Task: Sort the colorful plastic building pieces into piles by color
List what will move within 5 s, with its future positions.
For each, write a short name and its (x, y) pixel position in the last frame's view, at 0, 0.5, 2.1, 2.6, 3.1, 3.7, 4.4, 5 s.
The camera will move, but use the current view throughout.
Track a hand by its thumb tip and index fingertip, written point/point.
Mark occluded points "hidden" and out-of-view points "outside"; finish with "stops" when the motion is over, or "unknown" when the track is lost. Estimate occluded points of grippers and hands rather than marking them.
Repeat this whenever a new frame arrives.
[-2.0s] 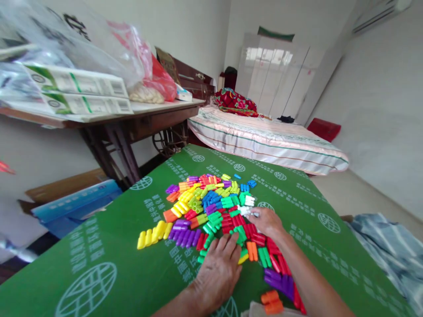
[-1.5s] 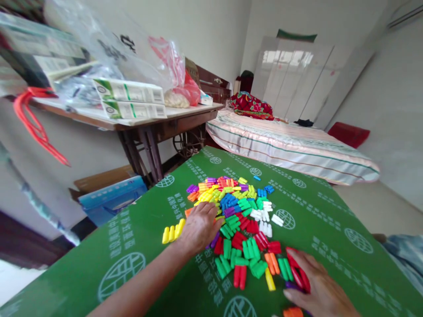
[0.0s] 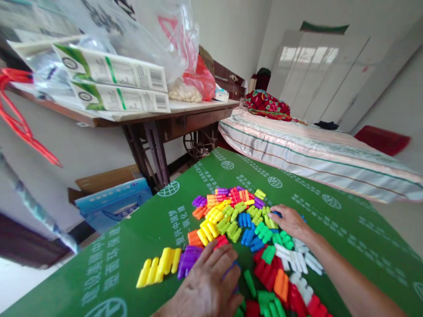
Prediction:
pile of colorful building pieces: (241, 245) (240, 260) (238, 263) (251, 289) (255, 282) (254, 286) (242, 269) (240, 264)
left hand: (239, 290)/(238, 272) (235, 246)/(232, 228) unknown
right hand: (270, 214)/(267, 214) (259, 246)/(256, 239) (235, 198)/(239, 193) (276, 240)/(267, 222) (306, 314)/(299, 269) (228, 272)/(224, 250) (284, 281)/(286, 282) (249, 173)/(249, 172)

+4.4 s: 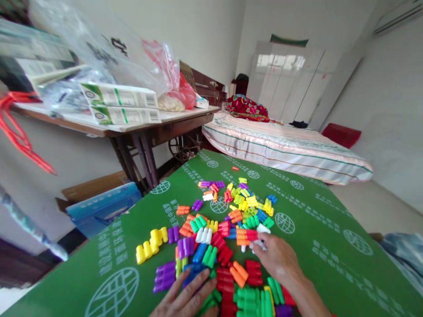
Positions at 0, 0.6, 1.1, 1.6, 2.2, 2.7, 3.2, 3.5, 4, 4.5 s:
pile of colorful building pieces: (225, 236) (223, 235) (222, 234) (231, 244) (233, 242) (229, 237) (229, 234) (228, 237) (225, 232) (224, 232)
right hand: (255, 240)/(258, 242) (232, 170)/(231, 170) (242, 192)/(242, 194) (234, 210)/(234, 213) outside/(301, 281) (257, 271)/(255, 248) (250, 266)/(250, 243) outside/(250, 269) (241, 224)/(240, 215) (242, 230)/(243, 218)

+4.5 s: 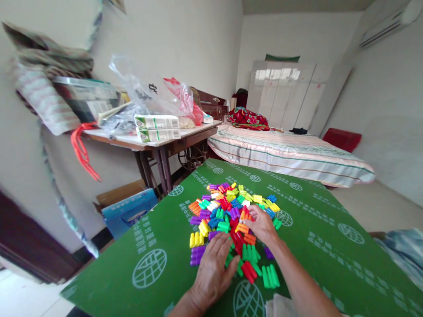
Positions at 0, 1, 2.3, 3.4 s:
white building piece: hidden (258, 214) (255, 248) (262, 249)
white building piece: hidden hidden (229, 225) (234, 242)
left hand: (236, 257)/(235, 241) (231, 225)/(232, 217) (230, 228)/(228, 222) (231, 230)/(231, 228)
right hand: (245, 221)/(246, 211) (261, 234)/(256, 226) (257, 246)/(257, 249) (260, 228)/(256, 224)

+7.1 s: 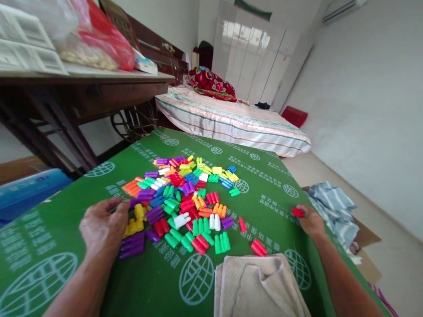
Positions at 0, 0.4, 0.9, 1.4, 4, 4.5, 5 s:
red building piece: (258, 248) (258, 248) (270, 232) (304, 228) (302, 219) stops
red building piece: (213, 198) (213, 198) (213, 198) (213, 198) hidden (280, 196) (288, 197)
right hand: (304, 218)/(296, 208) (280, 220)/(278, 217) (272, 235)/(263, 225) (308, 233)/(299, 225) (215, 198)/(213, 196) (285, 198)/(279, 199) (287, 202)/(285, 203)

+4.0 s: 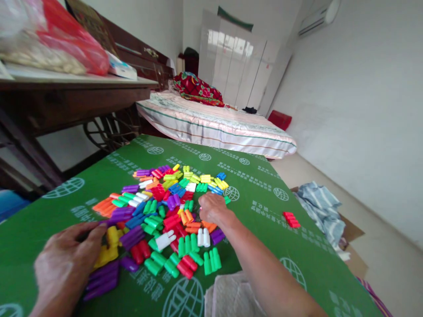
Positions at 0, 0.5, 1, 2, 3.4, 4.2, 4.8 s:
red building piece: hidden (272, 201) (280, 203) (282, 209) stops
right hand: (204, 211)/(203, 209) (277, 204)/(271, 204) (279, 207)/(277, 209) (235, 208)/(233, 206) (227, 202)/(224, 204) (228, 201)/(227, 202) (232, 194)/(229, 199)

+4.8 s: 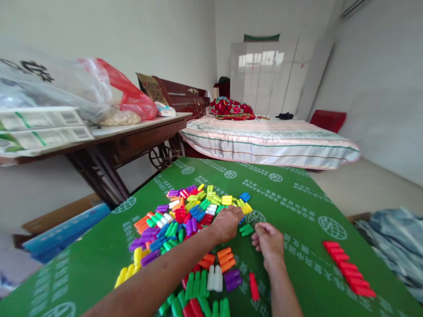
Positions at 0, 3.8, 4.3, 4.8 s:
blue building piece: (245, 197) (249, 194) (276, 191) (313, 201)
left hand: (235, 225)/(244, 220) (248, 196)/(245, 191) (274, 197)/(272, 194) (312, 207)/(310, 204)

